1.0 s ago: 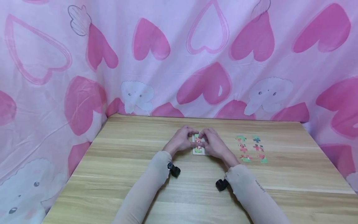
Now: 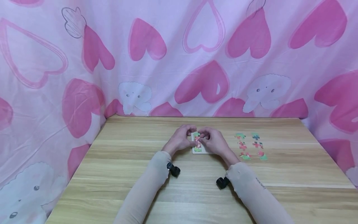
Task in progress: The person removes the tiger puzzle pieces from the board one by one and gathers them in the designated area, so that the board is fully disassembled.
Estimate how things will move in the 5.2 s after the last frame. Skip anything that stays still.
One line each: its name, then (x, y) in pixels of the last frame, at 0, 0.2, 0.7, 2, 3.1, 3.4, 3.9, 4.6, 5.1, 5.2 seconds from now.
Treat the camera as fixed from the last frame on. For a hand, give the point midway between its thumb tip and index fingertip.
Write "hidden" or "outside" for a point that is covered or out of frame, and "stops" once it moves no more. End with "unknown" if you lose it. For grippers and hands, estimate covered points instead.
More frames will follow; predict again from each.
green and orange corner puzzle piece: (196, 135) (198, 135) (199, 135) (226, 122) (226, 136) stops
right hand: (200, 137) (200, 136) (201, 135) (228, 123) (229, 135) (229, 136) (229, 137) (229, 136) (230, 131) (230, 128)

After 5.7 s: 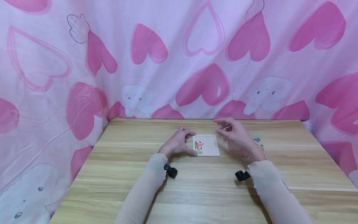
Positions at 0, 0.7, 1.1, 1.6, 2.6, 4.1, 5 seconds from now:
orange and white edge puzzle piece: (199, 145) (199, 145) (199, 144) (199, 144) (200, 143) (229, 130) (230, 148)
right hand: (216, 127) (201, 144) (201, 146) (201, 146) (202, 145) (233, 133) (234, 150)

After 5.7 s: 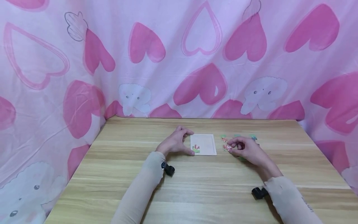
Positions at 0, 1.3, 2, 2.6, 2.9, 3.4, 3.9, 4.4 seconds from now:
right hand: (230, 148) (234, 143) (219, 132) (202, 138) (198, 145) (197, 149) stops

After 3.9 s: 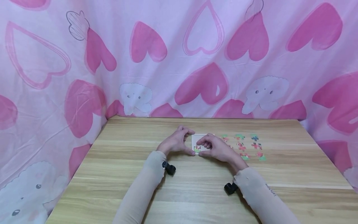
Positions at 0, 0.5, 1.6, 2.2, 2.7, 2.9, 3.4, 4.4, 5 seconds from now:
corner puzzle piece with green grass: (197, 149) (198, 149) (198, 148) (215, 132) (233, 135) (234, 144) (231, 155) stops
right hand: (198, 150) (198, 150) (199, 149) (217, 133) (234, 137) (235, 146) (233, 157) stops

